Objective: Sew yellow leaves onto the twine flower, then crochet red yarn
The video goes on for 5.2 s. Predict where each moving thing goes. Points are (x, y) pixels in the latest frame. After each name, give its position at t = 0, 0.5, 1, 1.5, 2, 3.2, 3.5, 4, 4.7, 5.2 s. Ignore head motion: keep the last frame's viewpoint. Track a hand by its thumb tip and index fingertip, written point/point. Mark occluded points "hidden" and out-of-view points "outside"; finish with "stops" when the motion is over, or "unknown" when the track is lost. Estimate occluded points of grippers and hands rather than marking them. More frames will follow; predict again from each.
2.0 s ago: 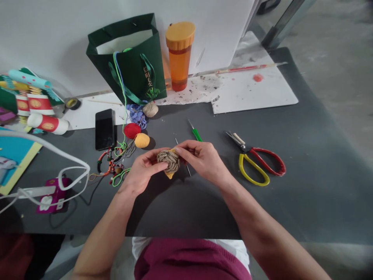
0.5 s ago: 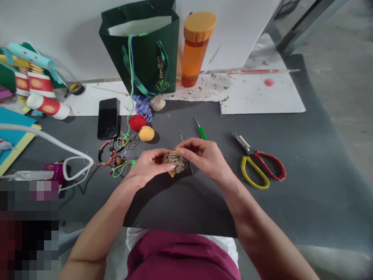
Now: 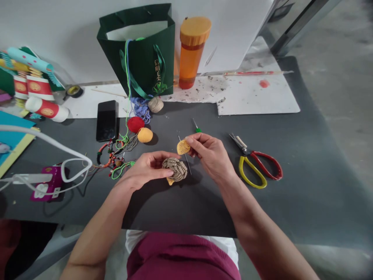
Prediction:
twine flower with a yellow leaf: (175, 169) (175, 163) (173, 164) (172, 159) (173, 161) (166, 153) (164, 151) (174, 160) (172, 169) (172, 166)
yellow crocheted leaf: (183, 147) (176, 140) (177, 148) (174, 148) (174, 148) (174, 146) (177, 143) (172, 145) (178, 158) (180, 152)
left hand: (176, 175)/(179, 159) (175, 168)/(176, 147) (175, 169)/(175, 155) (175, 164)/(172, 150) (174, 167)/(173, 151) (156, 152)/(168, 142) (158, 155)/(166, 136) (174, 165)/(173, 147) (172, 172)/(176, 159) (173, 171)/(177, 144)
right hand: (184, 137)/(186, 144) (178, 142)/(184, 146) (176, 143)/(179, 146) (174, 145)/(178, 151) (174, 148)/(176, 149) (175, 152)/(181, 149) (178, 149)/(184, 146) (171, 154)/(178, 150) (179, 150)/(181, 153) (176, 146)/(183, 149)

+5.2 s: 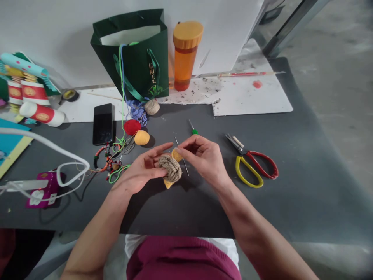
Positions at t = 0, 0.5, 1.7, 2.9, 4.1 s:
left hand: (170, 173)/(173, 146) (169, 169)/(171, 145) (160, 175)/(170, 151) (164, 175)/(166, 151) (161, 172)/(169, 146)
right hand: (172, 148)/(180, 151) (173, 149)/(174, 153) (184, 145)/(182, 153) (179, 151)/(176, 148) (180, 155)/(181, 157)

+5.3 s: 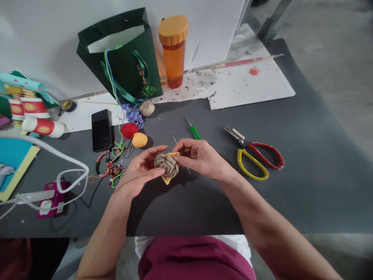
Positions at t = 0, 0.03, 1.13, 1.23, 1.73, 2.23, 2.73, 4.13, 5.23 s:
twine flower with a yellow leaf: (167, 166) (167, 166) (170, 168) (170, 168) (148, 151) (141, 143) (136, 140) (143, 145) (143, 146)
yellow crocheted leaf: (173, 155) (173, 155) (171, 156) (172, 156) (147, 137) (136, 134) (139, 133) (140, 133) (137, 136)
long metal needle: (182, 156) (182, 156) (182, 156) (182, 156) (175, 151) (168, 148) (163, 144) (160, 163) (158, 161)
left hand: (168, 171)/(166, 148) (168, 171)/(166, 149) (171, 173)/(169, 148) (170, 171)/(169, 147) (149, 150)/(146, 134) (142, 143)/(140, 139) (134, 144)/(137, 133) (147, 145)/(139, 138) (145, 147)/(140, 136)
right hand: (169, 160)/(173, 158) (169, 160)/(172, 158) (169, 157)/(172, 158) (173, 145)/(174, 151) (186, 149)/(184, 155) (189, 152)/(184, 157) (174, 151)/(166, 150) (159, 166)/(162, 169) (155, 167)/(164, 171)

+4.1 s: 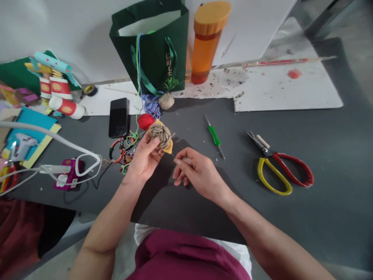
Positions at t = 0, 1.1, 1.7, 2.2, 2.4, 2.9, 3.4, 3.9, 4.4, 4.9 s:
twine flower with a yellow leaf: (160, 136) (159, 137) (162, 138) (163, 140) (166, 140) (165, 140) (165, 140) (155, 145) (145, 168) (147, 166)
yellow crocheted leaf: (160, 124) (155, 127) (157, 128) (158, 129) (162, 129) (159, 129) (159, 129) (151, 133) (142, 155) (143, 153)
long metal needle: (174, 157) (171, 155) (172, 155) (172, 156) (173, 156) (174, 157) (174, 159) (175, 160) (167, 172) (168, 168)
left hand: (165, 137)/(157, 129) (161, 139)/(157, 127) (163, 140)/(158, 128) (166, 142)/(160, 130) (167, 142)/(162, 130) (166, 141)/(160, 134) (166, 142)/(160, 133) (158, 150)/(152, 138) (140, 145)/(142, 157) (144, 146)/(143, 156)
right hand: (173, 160)/(176, 164) (169, 160)/(178, 166) (169, 160)/(177, 165) (168, 159)/(178, 164) (168, 159)/(177, 164) (168, 158)/(177, 163) (170, 155)/(179, 162) (181, 160)/(176, 166) (177, 171)/(169, 178) (177, 170)/(169, 178)

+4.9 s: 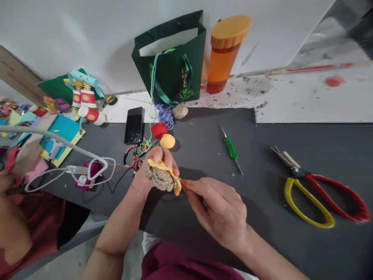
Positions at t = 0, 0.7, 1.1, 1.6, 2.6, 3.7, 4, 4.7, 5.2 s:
twine flower with a yellow leaf: (160, 177) (172, 176) (174, 174) (174, 172) (182, 175) (184, 172) (190, 178) (198, 181) (195, 182)
yellow crocheted leaf: (157, 164) (169, 164) (172, 163) (172, 160) (182, 164) (184, 162) (192, 168) (198, 169) (195, 171)
left hand: (158, 159)/(156, 166) (173, 160)/(164, 166) (173, 168)/(165, 164) (170, 171)/(163, 164) (178, 179)/(171, 165) (182, 180)/(174, 162) (193, 185)/(186, 168) (201, 191)/(195, 170) (200, 189)/(196, 168)
right hand: (191, 185)/(182, 192) (198, 180)/(186, 186) (196, 176)/(189, 181) (198, 175)/(192, 180) (203, 176)/(195, 182) (205, 174)/(197, 179) (201, 174)/(198, 172) (203, 168)/(202, 175) (200, 171)/(194, 176)

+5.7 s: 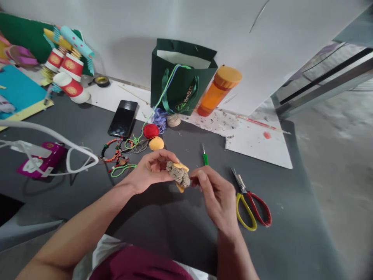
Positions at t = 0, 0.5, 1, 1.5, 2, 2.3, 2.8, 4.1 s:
twine flower with a yellow leaf: (178, 174) (175, 171) (176, 172) (176, 173) (175, 172) (177, 175) (172, 160) (178, 175)
yellow crocheted leaf: (181, 166) (178, 162) (179, 162) (179, 164) (178, 163) (181, 165) (175, 150) (184, 167)
long metal needle: hidden hidden hidden hidden hidden hidden (180, 182) (190, 161)
left hand: (179, 180)/(175, 163) (174, 177)/(171, 158) (174, 176)/(170, 160) (173, 178)/(171, 162) (173, 177)/(171, 161) (177, 180)/(173, 164) (174, 167)/(173, 147) (182, 185)/(184, 160)
right hand: (197, 172)/(189, 183) (182, 184)/(178, 188) (185, 184)/(180, 190) (184, 186)/(185, 190) (177, 185)/(181, 192) (178, 183)/(182, 194) (177, 181)/(181, 186) (186, 167)/(185, 168)

